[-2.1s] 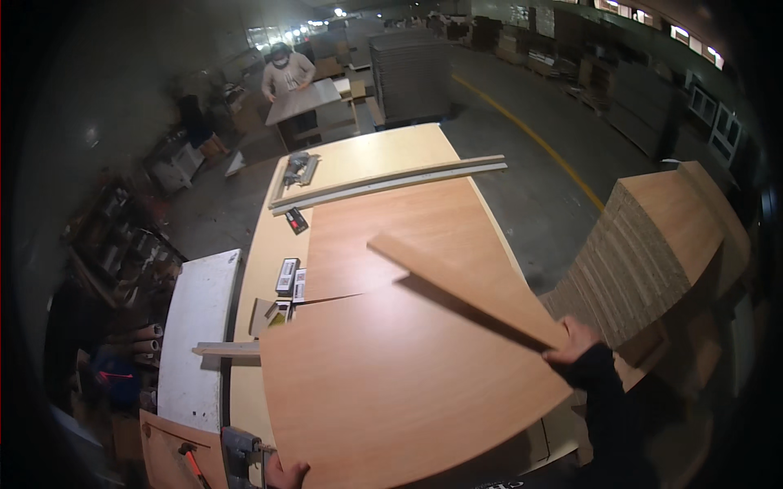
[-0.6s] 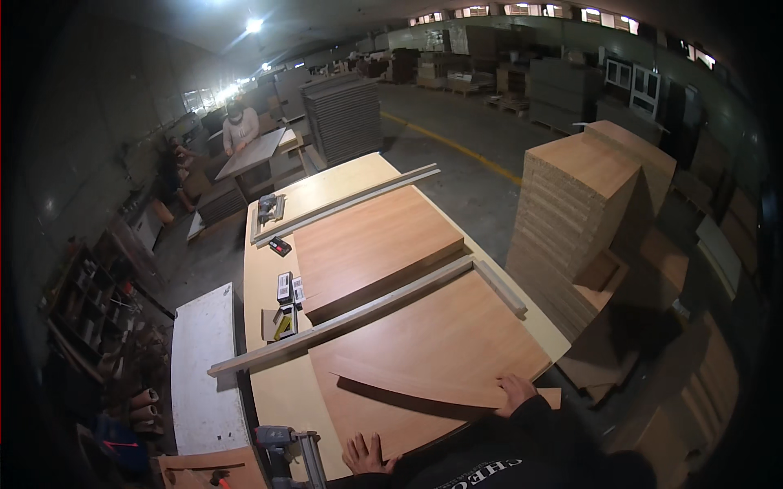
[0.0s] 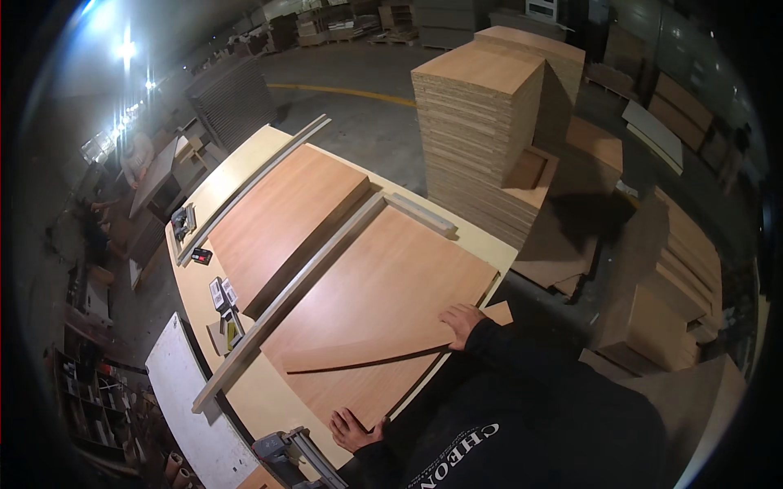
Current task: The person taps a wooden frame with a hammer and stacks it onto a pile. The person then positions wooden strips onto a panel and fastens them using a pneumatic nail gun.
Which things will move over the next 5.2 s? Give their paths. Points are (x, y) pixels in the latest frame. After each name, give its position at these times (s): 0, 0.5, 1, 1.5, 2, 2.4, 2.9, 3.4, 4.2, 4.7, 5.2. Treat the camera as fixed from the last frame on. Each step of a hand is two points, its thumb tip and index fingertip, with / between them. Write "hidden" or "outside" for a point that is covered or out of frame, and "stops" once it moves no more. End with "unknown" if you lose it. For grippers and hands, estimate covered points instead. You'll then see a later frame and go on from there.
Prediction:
long wooden strip: (404, 345) (389, 357) (345, 330) (325, 288) (304, 283) (322, 293) (331, 296) (330, 295) (337, 293) (342, 304) (323, 296)
left hand: (383, 423)/(342, 411) (389, 411)/(351, 398) (360, 366)/(334, 350) (337, 327)/(311, 306) (317, 333)/(296, 299) (348, 329)/(314, 298) (332, 320)/(299, 315) unknown
right hand: (450, 343)/(442, 319) (436, 350)/(420, 323) (375, 306)/(361, 286) (357, 264)/(353, 246) (342, 262)/(342, 237) (330, 295)/(313, 263) (332, 290)/(317, 261) (318, 311)/(305, 276) (319, 311)/(309, 276) (307, 318)/(301, 288) (313, 306)/(300, 276)

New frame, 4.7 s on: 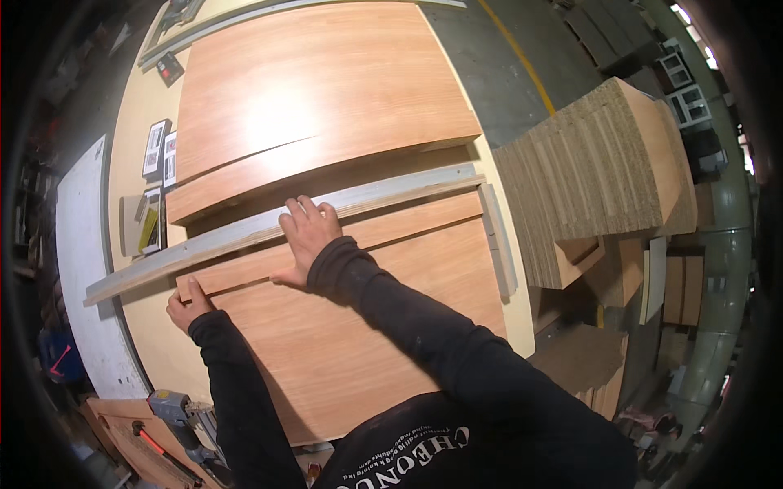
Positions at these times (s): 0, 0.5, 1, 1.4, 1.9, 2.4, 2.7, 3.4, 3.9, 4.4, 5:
long wooden strip: (324, 247) (306, 236) (320, 243) (320, 244) (327, 242) (330, 243) (329, 242) (345, 222) stops
gray pneumatic nail gun: (186, 428) (186, 428) (199, 415) (203, 426) (163, 316) (170, 303) (171, 310) (229, 294) (246, 274) (234, 275) (326, 245)
left hand: (190, 282)/(184, 293) (216, 373)/(185, 374) (200, 418)/(182, 407) (206, 432)/(193, 410) (170, 340)/(169, 317) (174, 312)/(177, 288) (180, 326)/(176, 295) (234, 313)/(232, 286) (255, 289)/(254, 278) (237, 285)/(245, 263) (328, 265)/(330, 239)
right hand: (275, 276)/(288, 220) (292, 262)/(298, 207) (290, 273)/(296, 217) (286, 266)/(296, 213) (284, 269)/(296, 216) (284, 267)/(296, 214) (286, 266)/(297, 213) (371, 298)/(381, 252) (376, 300)/(385, 252) unknown

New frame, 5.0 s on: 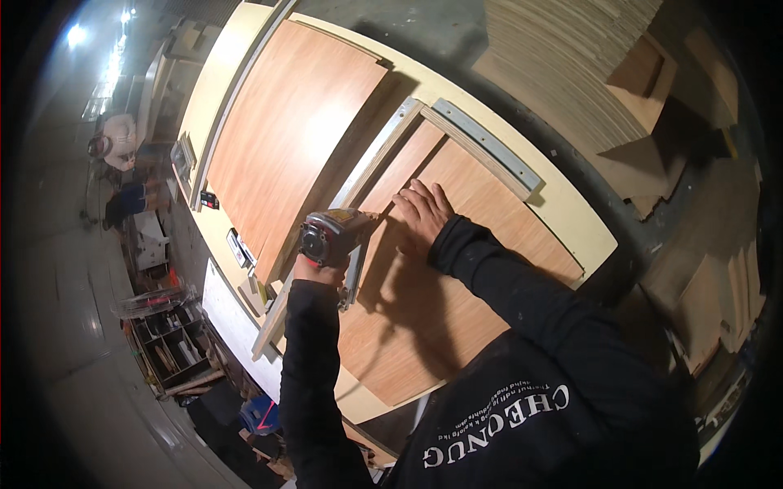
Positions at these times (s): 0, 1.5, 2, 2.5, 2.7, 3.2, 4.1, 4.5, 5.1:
gray pneumatic nail gun: (336, 244) (342, 316) stops
short wooden strip: hidden (337, 457) (347, 451) (345, 459) (343, 456) (327, 451) (340, 406) (473, 266) (526, 233)
short wooden strip: hidden hidden (354, 444) (352, 450) (349, 448) (342, 447) (352, 362) (397, 302) (410, 288)
left hand: (343, 257)/(338, 239) (336, 412)/(334, 416) (368, 436)/(370, 435) (369, 442)/(367, 448) (370, 444)/(365, 451) (361, 433)/(346, 439) (399, 419)/(376, 397) (435, 352)/(412, 335) (517, 258)/(482, 236)
right hand: (409, 221)/(400, 195) (484, 184)/(479, 160) (472, 210)/(470, 191) (465, 204)/(468, 181) (481, 199)/(478, 180) (472, 235)/(474, 217) (370, 380)/(362, 343) (482, 252)/(484, 241) (544, 288)/(550, 241)

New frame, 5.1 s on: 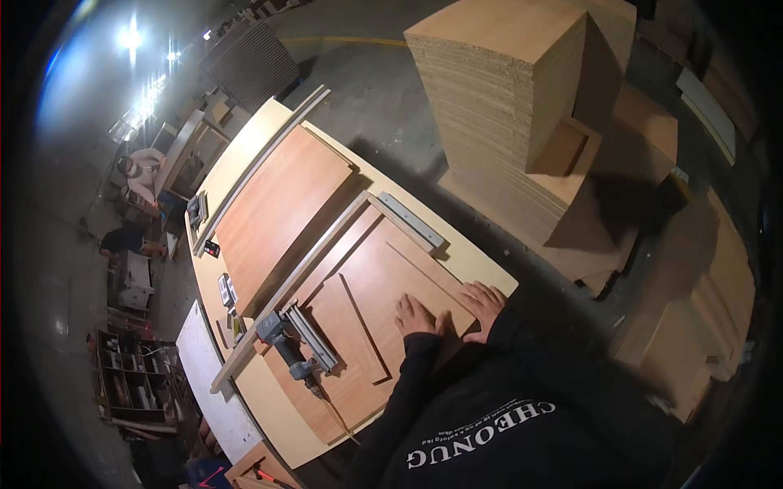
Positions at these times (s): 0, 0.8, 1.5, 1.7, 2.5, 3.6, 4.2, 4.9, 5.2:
gray pneumatic nail gun: (291, 345) (291, 345) (291, 345) (291, 345) (291, 345) (291, 340) (275, 322) (334, 248) (348, 324)
short wooden strip: (431, 274) (404, 246) (405, 242) (408, 243) (422, 245) (410, 249) (423, 244) (418, 245) (411, 246)
left hand: (441, 312)/(410, 294) (438, 285)/(403, 270) (436, 285)/(402, 273) (435, 285)/(400, 274) (427, 285)/(395, 273) (299, 349)/(284, 346) (280, 335)/(275, 327) (331, 259)/(332, 262) (335, 322)/(339, 328)
right hand: (465, 334)/(463, 292) (461, 311)/(440, 252) (466, 308)/(441, 261) unknown

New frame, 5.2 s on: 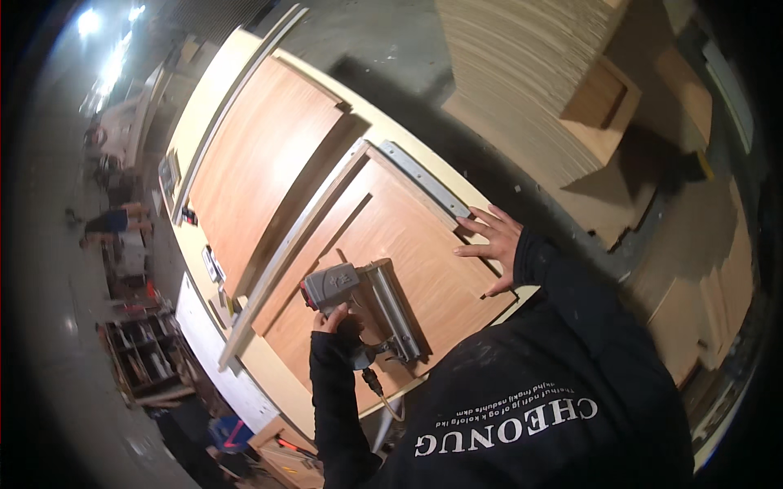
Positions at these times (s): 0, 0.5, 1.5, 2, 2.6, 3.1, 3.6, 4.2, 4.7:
gray pneumatic nail gun: (352, 308) (358, 321) (358, 321) (358, 321) (336, 310) (323, 226) (328, 213) (324, 208) (322, 210)
left hand: (337, 306)/(342, 309) (311, 370)/(309, 375) (313, 366)/(305, 374) (317, 360)/(300, 363) (344, 326)/(339, 312) (332, 240)/(329, 228) (335, 219)/(334, 211) stops

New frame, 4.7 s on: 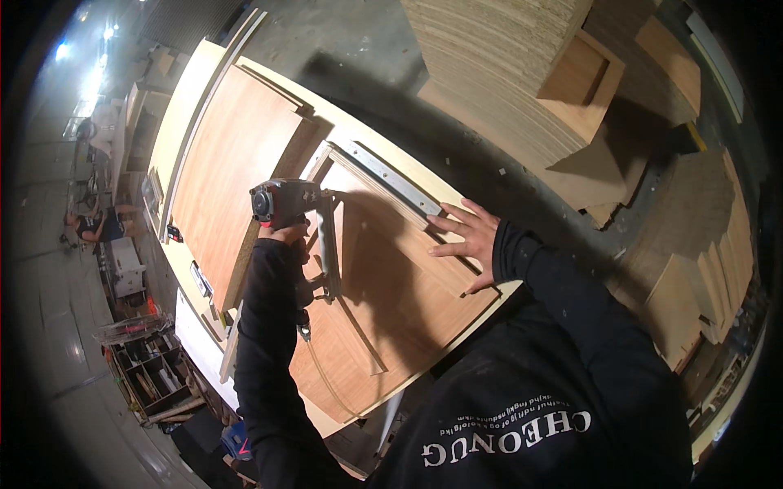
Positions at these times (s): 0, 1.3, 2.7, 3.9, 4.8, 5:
gray pneumatic nail gun: (291, 220) (300, 204) (350, 275) (366, 252) (403, 320) (402, 320)
left hand: (302, 226)/(302, 224) (311, 209)/(310, 212) (363, 288)/(363, 278) (382, 265)/(376, 259) (414, 342)/(410, 326) (414, 340)/(410, 321)

